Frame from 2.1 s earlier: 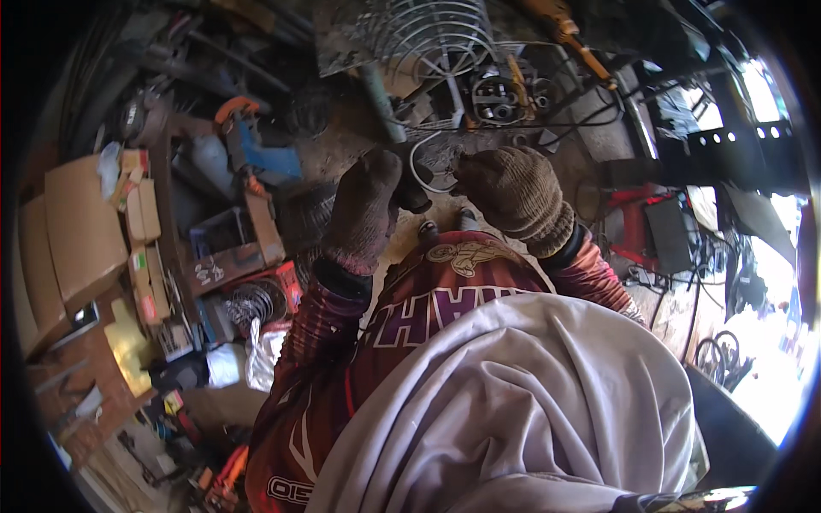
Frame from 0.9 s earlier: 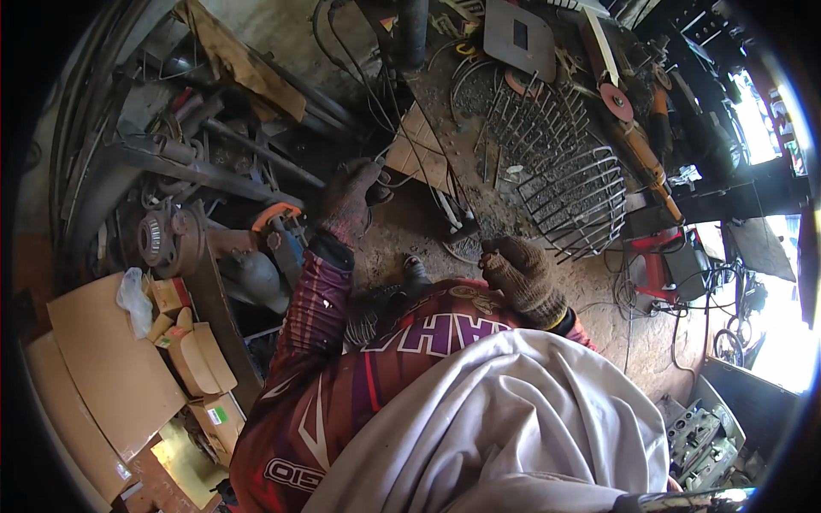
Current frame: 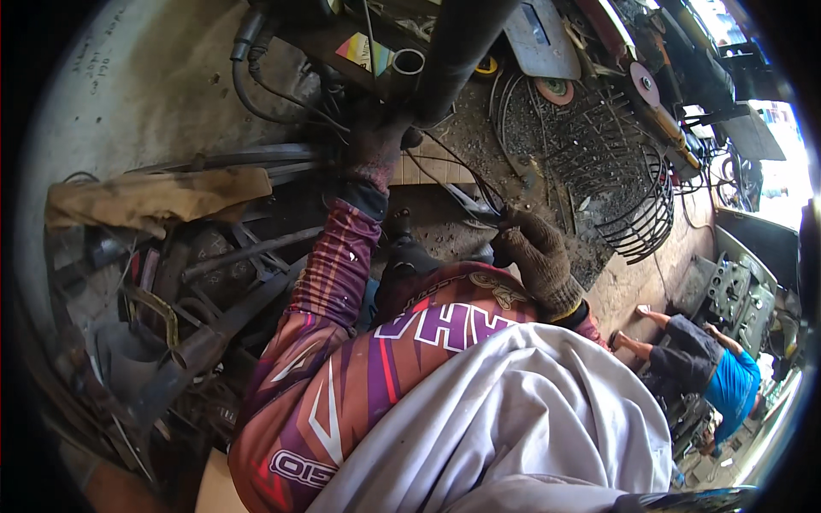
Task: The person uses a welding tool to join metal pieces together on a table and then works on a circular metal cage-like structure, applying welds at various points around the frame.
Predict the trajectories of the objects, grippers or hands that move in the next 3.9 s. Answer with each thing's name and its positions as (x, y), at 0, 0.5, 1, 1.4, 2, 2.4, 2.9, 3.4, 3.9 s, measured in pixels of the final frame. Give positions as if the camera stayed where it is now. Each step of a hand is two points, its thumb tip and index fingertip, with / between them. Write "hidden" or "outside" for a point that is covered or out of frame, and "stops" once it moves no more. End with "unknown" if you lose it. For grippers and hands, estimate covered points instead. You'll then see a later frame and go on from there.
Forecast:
bent metal wire ring: (400, 118) (410, 112) (426, 118) (429, 117) (432, 118) (430, 119) (436, 117) hidden hidden
left hand: (412, 111)/(412, 105) (413, 104)/(417, 106) (412, 103)/(416, 103) (420, 125)/(391, 67) (423, 114)/(406, 64) (431, 118)/(409, 67) (431, 122)/(408, 66) (425, 119)/(401, 67) (433, 122)/(402, 67)
right hand: (507, 233)/(498, 224) (464, 120)/(451, 126) (432, 126)/(443, 102) (453, 104)/(444, 109) (449, 110)/(442, 113) (454, 101)/(445, 108) (490, 101)/(479, 100) (474, 70)/(482, 61) (455, 79)/(466, 63)

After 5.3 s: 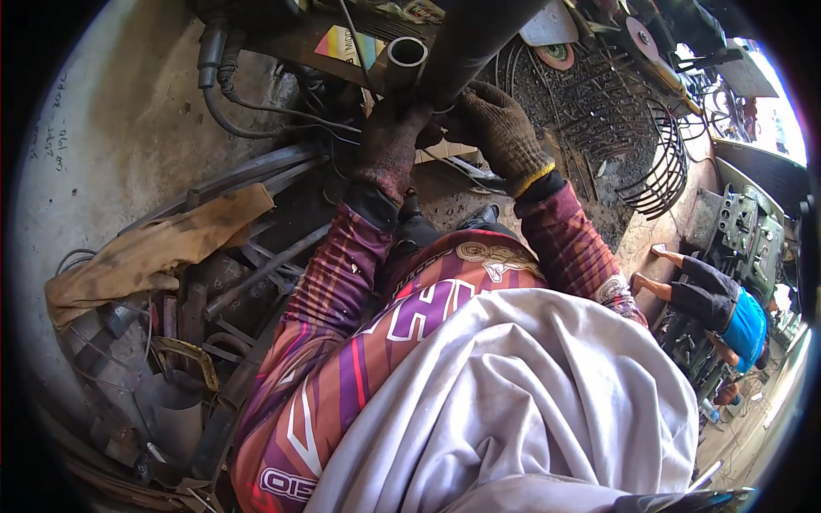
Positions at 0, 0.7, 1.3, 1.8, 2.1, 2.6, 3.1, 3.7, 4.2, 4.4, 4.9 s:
bent metal wire ring: (440, 109) (438, 106) (438, 105) (439, 107) (441, 107) (424, 131) (489, 169) (617, 236) (680, 228) (684, 221) (684, 211)
left hand: (425, 102)/(427, 92) (424, 99)/(426, 88) (421, 98)/(424, 90) (423, 101)/(421, 88) (428, 101)/(424, 82) (414, 128)/(420, 124) (468, 151)/(480, 139) (628, 221)/(627, 208) (675, 245)/(669, 236) (678, 236)/(676, 234) (679, 222)/(676, 224)
right hand: (465, 91)/(453, 86) (458, 107)/(450, 89) (461, 88)/(453, 83) (462, 98)/(455, 90) (458, 122)/(452, 91) (454, 105)/(443, 112) (544, 161)/(516, 159) (631, 242)/(610, 234) (686, 240)/(675, 244) (690, 234)/(678, 237) (693, 218)/(680, 221)

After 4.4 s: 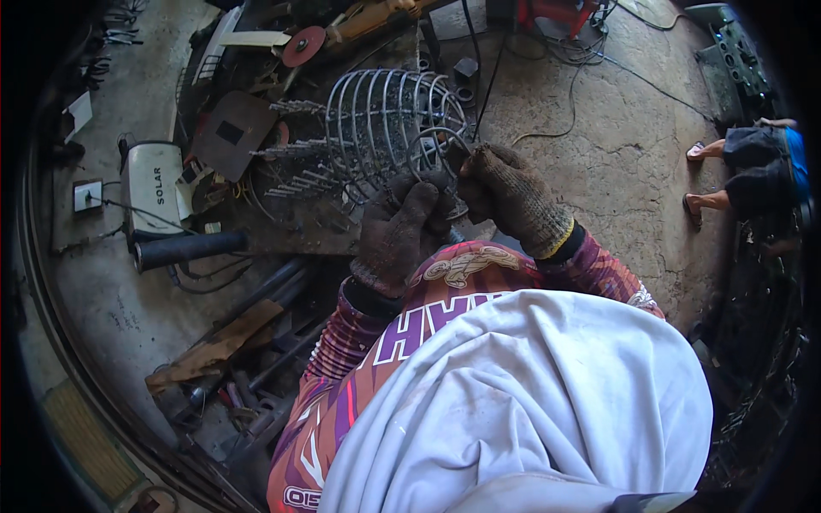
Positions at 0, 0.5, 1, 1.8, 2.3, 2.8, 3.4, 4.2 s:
bent metal wire ring: (437, 155) (471, 128) (508, 108) (542, 178) (443, 158) (442, 160) (450, 141) (443, 142)
left hand: (428, 187)/(442, 180) (462, 152)/(475, 153) (517, 132)/(524, 132) (549, 198)/(552, 193) (472, 161)/(465, 159) (459, 158)/(454, 156) (466, 153)/(455, 150) (463, 159)/(449, 157)
right hand: (476, 155)/(465, 175) (496, 119)/(491, 141) (530, 95)/(519, 116) (559, 161)/(560, 177) (535, 106)/(522, 109) (578, 81)/(584, 89) (570, 92)/(574, 97) (572, 92)/(576, 99)

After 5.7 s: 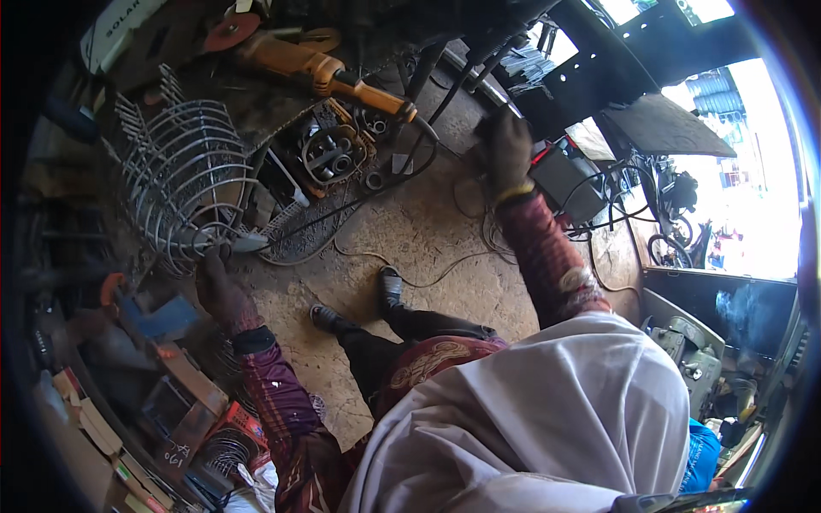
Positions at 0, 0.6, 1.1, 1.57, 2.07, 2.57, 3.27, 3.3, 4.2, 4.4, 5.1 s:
bent metal wire ring: (216, 239) (216, 232) (217, 226) (227, 211) (215, 213) (205, 225) (212, 217) stops
welding electrode holder with cable: hidden hidden (592, 79) (584, 173) (546, 229) (502, 219) (438, 219) (439, 214) (425, 207) (429, 199) (441, 184)
left hand: (207, 254)/(213, 245) (224, 252)/(216, 245) (223, 250)/(223, 240) (229, 235)/(235, 230) (218, 241)/(223, 229) (211, 243)/(219, 229) stops
right hand: (502, 110)/(487, 113) (459, 45)/(477, 39) (562, 89)/(573, 67) (559, 178)/(563, 151) (489, 230)/(491, 222) (464, 235)/(482, 185) (404, 256)/(405, 198) (404, 256)/(404, 199) (391, 246)/(393, 194) (398, 241)/(398, 194) (409, 236)/(412, 188)

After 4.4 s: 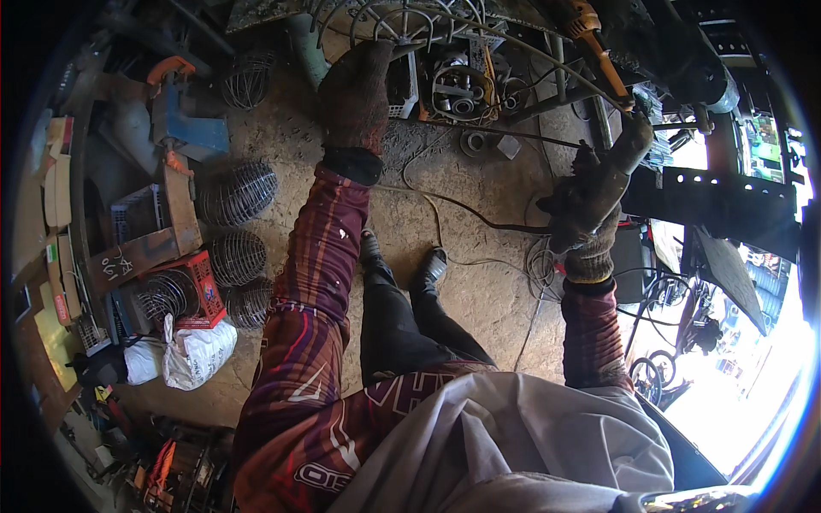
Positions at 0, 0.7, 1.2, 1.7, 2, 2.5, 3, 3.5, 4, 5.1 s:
right hand: (556, 188)/(587, 152) (563, 191)/(586, 157) (565, 183)/(589, 152) (567, 178)/(589, 143) (571, 177)/(587, 146) (570, 181)/(575, 162) (571, 182)/(583, 159) (566, 187)/(577, 163) (569, 185)/(584, 165) (584, 186)/(595, 167)

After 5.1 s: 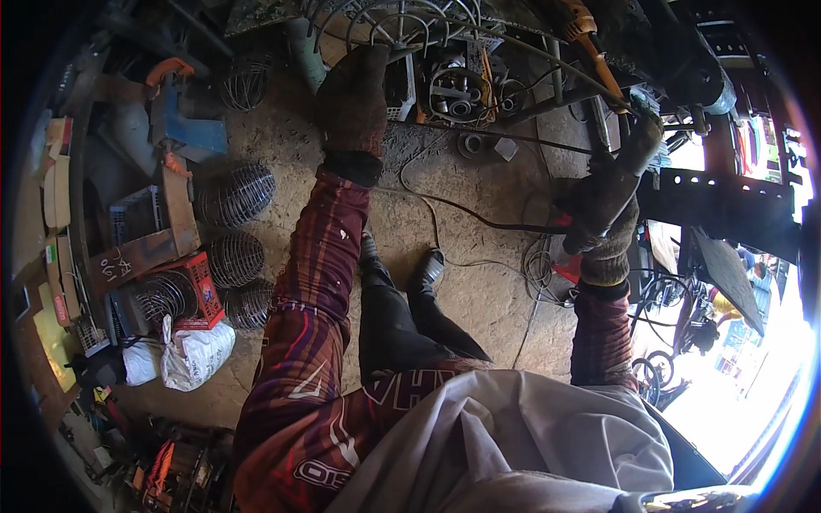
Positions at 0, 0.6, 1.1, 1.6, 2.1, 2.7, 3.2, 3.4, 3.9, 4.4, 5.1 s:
welding electrode holder with cable: (622, 176) (624, 165) (628, 161) (618, 173) (659, 147) (631, 91) (704, 159) (712, 162) (664, 64) (648, 56) (652, 56)
right hand: (579, 187)/(590, 168) (593, 178)/(601, 152) (594, 179)/(607, 152) (599, 176)/(617, 151) (637, 173)/(651, 147) (627, 132)/(641, 110) (693, 179)/(701, 177) (694, 173)/(704, 170) (671, 61)/(688, 71) (654, 50)/(664, 56) (649, 63)/(657, 50)

